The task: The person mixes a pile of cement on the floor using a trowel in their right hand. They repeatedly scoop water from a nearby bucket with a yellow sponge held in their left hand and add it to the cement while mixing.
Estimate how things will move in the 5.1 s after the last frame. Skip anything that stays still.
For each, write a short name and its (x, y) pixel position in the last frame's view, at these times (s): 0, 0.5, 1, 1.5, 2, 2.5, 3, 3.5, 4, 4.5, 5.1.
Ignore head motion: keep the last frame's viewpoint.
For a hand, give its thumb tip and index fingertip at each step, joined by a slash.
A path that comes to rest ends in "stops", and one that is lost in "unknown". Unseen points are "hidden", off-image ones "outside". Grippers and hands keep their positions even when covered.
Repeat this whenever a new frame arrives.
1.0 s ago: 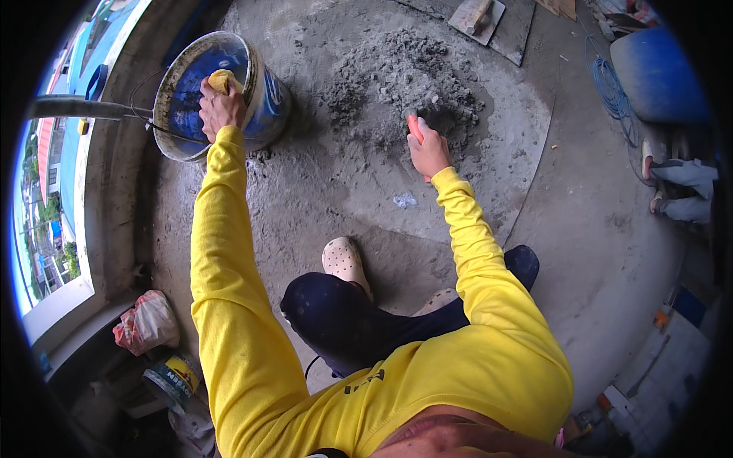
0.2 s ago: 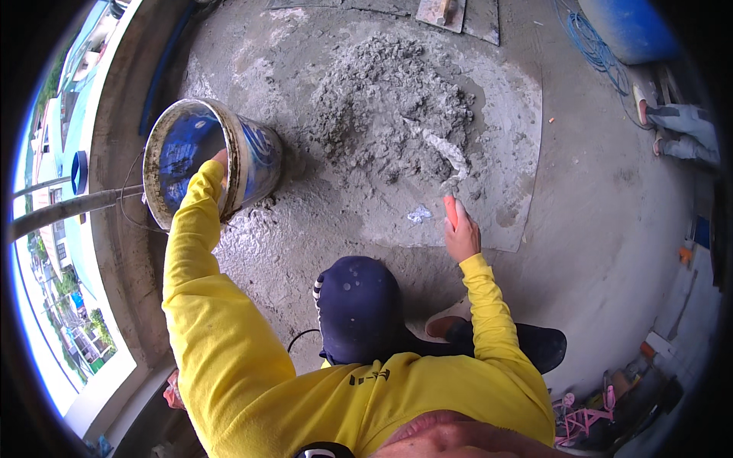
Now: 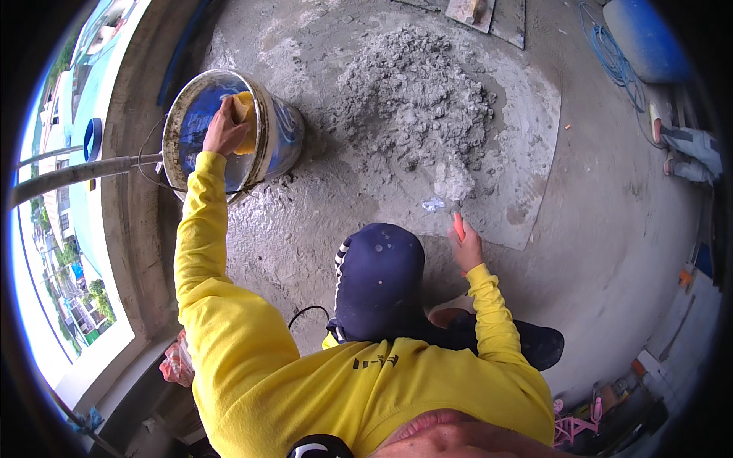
yellow sponge: (243, 120) (242, 120) (219, 114) (432, 58) (425, 45) (205, 149) (228, 132) (224, 133) (232, 120) (225, 125) (219, 116)
trowel with orange handle: (456, 202) (372, 161) (398, 119) (467, 139) (457, 185) (445, 109) (413, 114) (473, 140) (478, 84) (432, 90) (483, 151)
left hand: (249, 121)/(238, 101) (251, 128)/(217, 117) (229, 112)/(185, 115) (428, 20)/(427, 27) (427, 24)/(412, 21) (202, 133)/(182, 137) (231, 120)/(213, 127) (229, 119)/(210, 130) (233, 111)/(214, 124) (233, 111)/(206, 128) (232, 129)/(236, 134)
right hand: (450, 231)/(455, 222) (370, 166)/(373, 175) (392, 133)/(395, 132) (466, 160)/(478, 140) (452, 192)/(449, 199) (442, 124)/(448, 110) (427, 145)/(424, 126) (478, 165)/(478, 151) (476, 94)/(475, 96) (438, 107)/(437, 89) (486, 174)/(488, 166)

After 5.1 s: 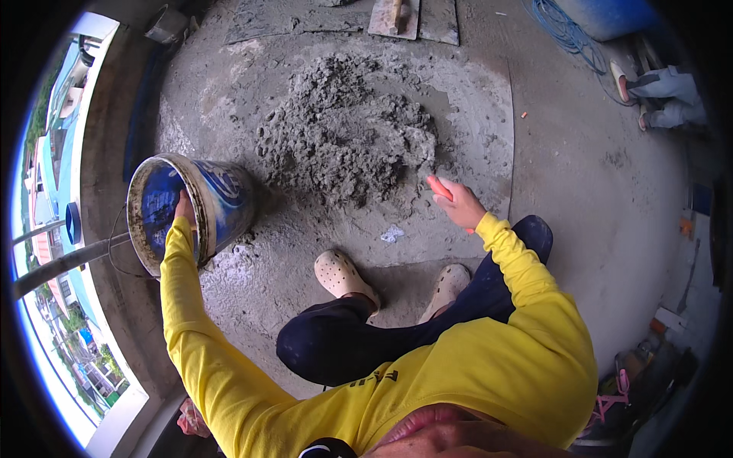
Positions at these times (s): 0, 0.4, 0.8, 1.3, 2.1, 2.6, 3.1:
yellow sponge: (164, 195) (159, 191) (153, 186) (315, 70) (318, 113) (207, 149) (176, 205)
trowel with orange handle: (428, 172) (467, 162) (374, 115) (405, 168) (395, 146) (384, 137) (408, 68)
left hand: (190, 192)/(195, 195) (196, 199)/(203, 201) (149, 179)/(140, 163) (303, 50)/(304, 49) (308, 84)/(305, 89) (203, 144)/(176, 140) (175, 199)/(158, 206)
right hand: (436, 196)/(437, 186) (468, 174)/(470, 182) (380, 130)/(384, 124) (425, 190)/(416, 165) (392, 158)/(396, 160) (401, 156)/(397, 136) (418, 87)/(417, 76)

